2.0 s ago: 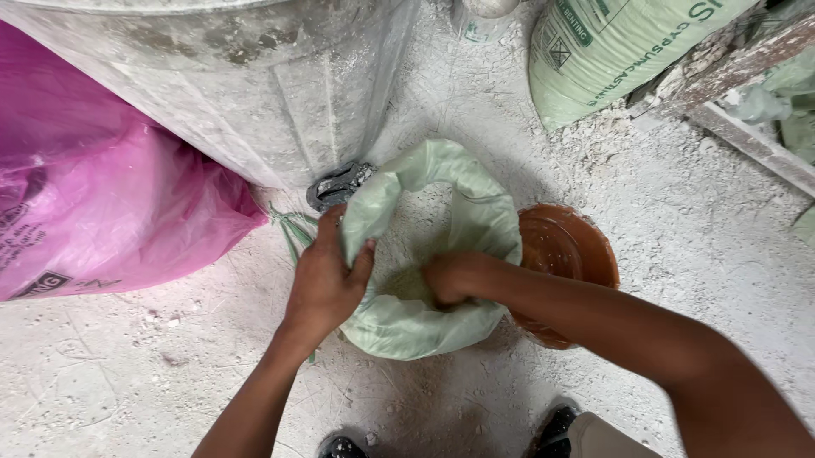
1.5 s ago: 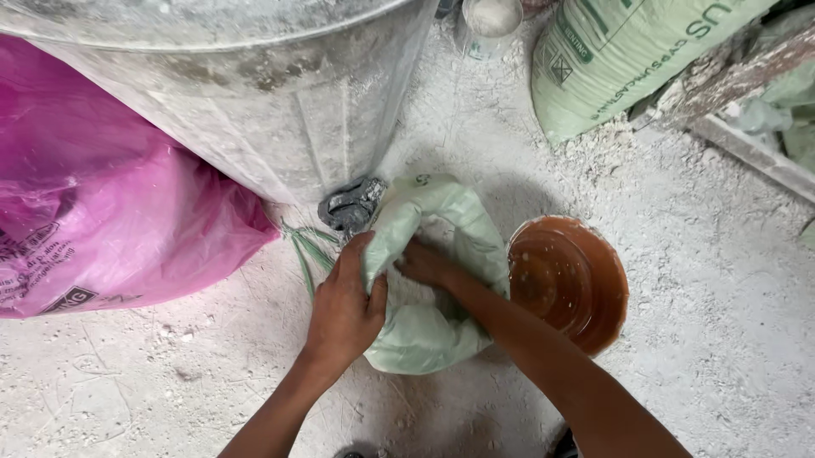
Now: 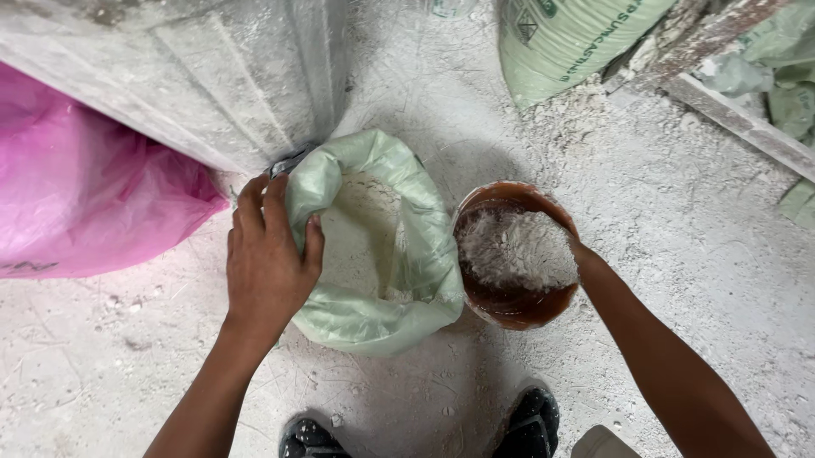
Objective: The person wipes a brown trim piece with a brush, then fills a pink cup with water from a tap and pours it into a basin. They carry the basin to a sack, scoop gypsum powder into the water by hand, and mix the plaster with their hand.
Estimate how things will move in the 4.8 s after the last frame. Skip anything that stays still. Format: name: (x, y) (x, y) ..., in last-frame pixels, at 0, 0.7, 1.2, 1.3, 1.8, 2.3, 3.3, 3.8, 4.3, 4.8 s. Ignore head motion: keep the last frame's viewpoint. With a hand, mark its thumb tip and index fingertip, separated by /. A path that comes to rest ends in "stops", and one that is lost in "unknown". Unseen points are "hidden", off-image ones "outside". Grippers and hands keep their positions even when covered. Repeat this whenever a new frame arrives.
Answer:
left hand: (314, 221)/(277, 174) (302, 230)/(279, 171) (310, 227)/(278, 168) (305, 226)/(271, 167) (299, 237)/(247, 192) (297, 225)/(248, 189) (319, 255)/(299, 194) (315, 276)/(306, 228) (316, 279)/(307, 230) (309, 291)/(305, 238)
right hand: (513, 248)/(511, 238) (352, 213)/(370, 172) (372, 299)/(376, 263) (368, 291)/(371, 258) (345, 254)/(349, 219) (355, 290)/(350, 257) (329, 245)/(329, 216) (481, 225)/(482, 198) (539, 246)/(544, 232) (346, 218)/(363, 182)

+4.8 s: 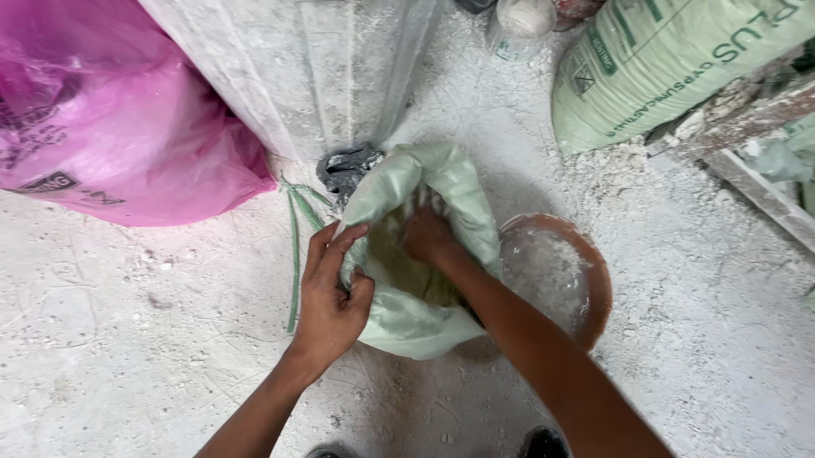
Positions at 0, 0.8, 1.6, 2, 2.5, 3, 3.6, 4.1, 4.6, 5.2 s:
left hand: (356, 274)/(364, 224) (350, 274)/(360, 224) (364, 259)/(356, 209) (372, 259)/(369, 211) (356, 271)/(357, 228) (372, 267)/(374, 226) (435, 288)/(434, 255) (464, 296)/(469, 267) (380, 260)/(381, 220) (356, 269)/(366, 226)
right hand: (386, 223)/(406, 194) (396, 233)/(373, 244) (554, 260)/(535, 261) (509, 242)/(499, 220) (366, 218)/(373, 196) (410, 298)/(409, 284) (480, 247)/(460, 236) (555, 273)/(544, 259) (402, 245)/(389, 234) (399, 277)/(398, 264)

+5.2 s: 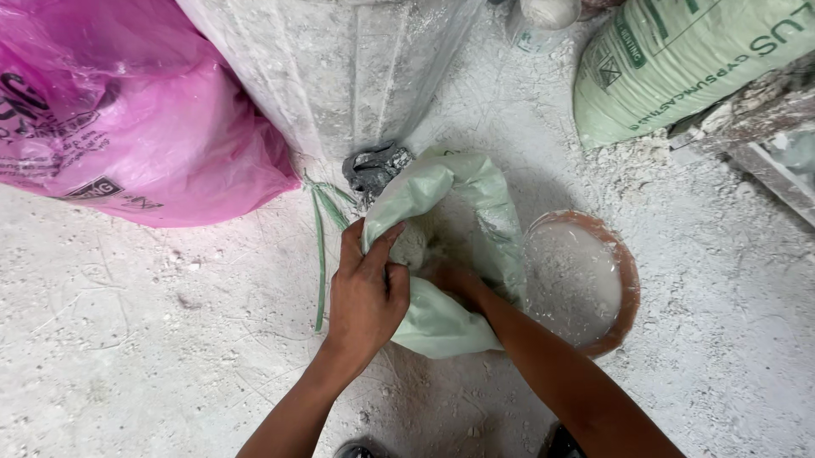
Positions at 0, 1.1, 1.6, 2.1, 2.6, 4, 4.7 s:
left hand: (391, 266)/(401, 224) (464, 292)/(470, 255) (466, 280)/(457, 260) (402, 282)/(398, 232) (407, 281)/(403, 235) (450, 274)/(419, 229) (389, 273)/(390, 216)
right hand: (419, 271)/(417, 258) (568, 239)/(546, 232) (589, 255)/(581, 235) (394, 210)/(399, 195) (420, 294)/(417, 284) (596, 260)/(585, 249) (408, 246)/(427, 231)

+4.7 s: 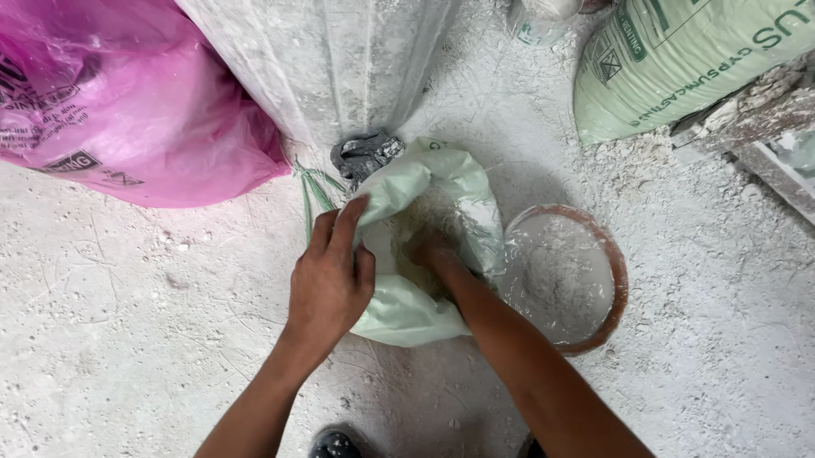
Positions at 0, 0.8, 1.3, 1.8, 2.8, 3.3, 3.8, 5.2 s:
open, nearly empty green gypsum sack: (422, 243) (429, 247) (429, 250) (410, 242) (404, 238) (422, 247) (445, 238) (421, 240)
left hand: (359, 252)/(361, 195) (364, 259)/(365, 205) (372, 264)/(368, 209) (435, 271)/(437, 234) (457, 294)/(456, 263) (374, 273)/(377, 222) (385, 275)/(386, 226) (414, 270)/(413, 229)
right hand: (396, 234)/(418, 220) (380, 229)/(386, 208) (400, 278)/(387, 272) (529, 246)/(505, 239) (587, 261)/(580, 232) (410, 251)/(397, 235) (408, 206)/(406, 191) (572, 246)/(549, 249)

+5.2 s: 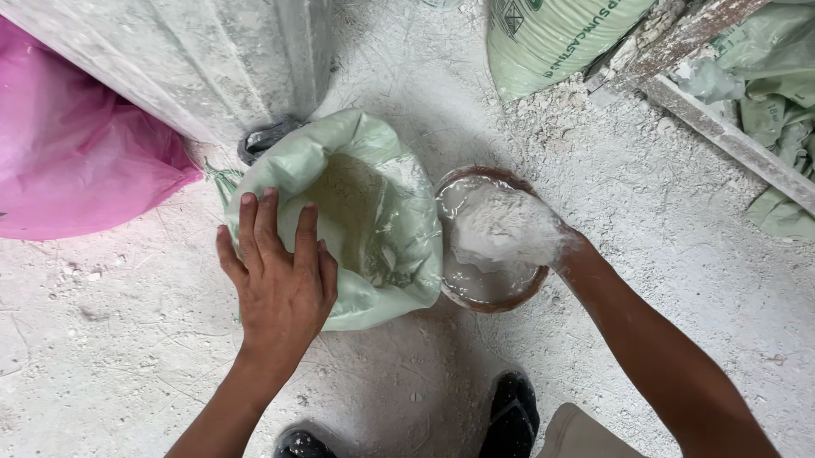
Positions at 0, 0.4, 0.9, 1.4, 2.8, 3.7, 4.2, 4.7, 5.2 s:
orange-brown plastic basin: (494, 238) (494, 238) (494, 238) (494, 238) (494, 238) (494, 238) (483, 239) (487, 243) (617, 276)
open, nearly empty green gypsum sack: (339, 219) (333, 218) (335, 218) (341, 218) (352, 222) (301, 204) stops
left hand: (320, 249)/(308, 207) (330, 246)/(321, 211) (327, 248)/(318, 213) (290, 245)/(264, 203) (327, 250)/(304, 212) (421, 309)/(422, 265) (434, 300)/(408, 258) (460, 291)/(457, 292) (535, 359)/(533, 371)
right hand: (489, 200)/(472, 207) (521, 201)/(503, 211) (491, 239)/(490, 228) (372, 226)/(359, 211) (462, 185)/(443, 202) (479, 248)/(472, 242) (525, 201)/(521, 181) (511, 198)/(518, 207) (664, 218)/(648, 224)

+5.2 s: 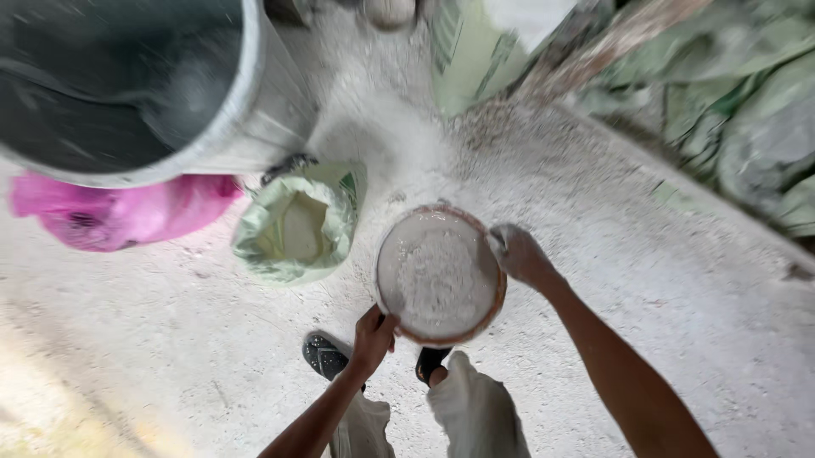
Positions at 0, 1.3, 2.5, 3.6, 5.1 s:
orange-brown plastic basin: (441, 275) outside outside outside outside
left hand: (397, 313)/(399, 318) outside outside outside outside
right hand: (490, 236)/(491, 234) outside outside outside outside

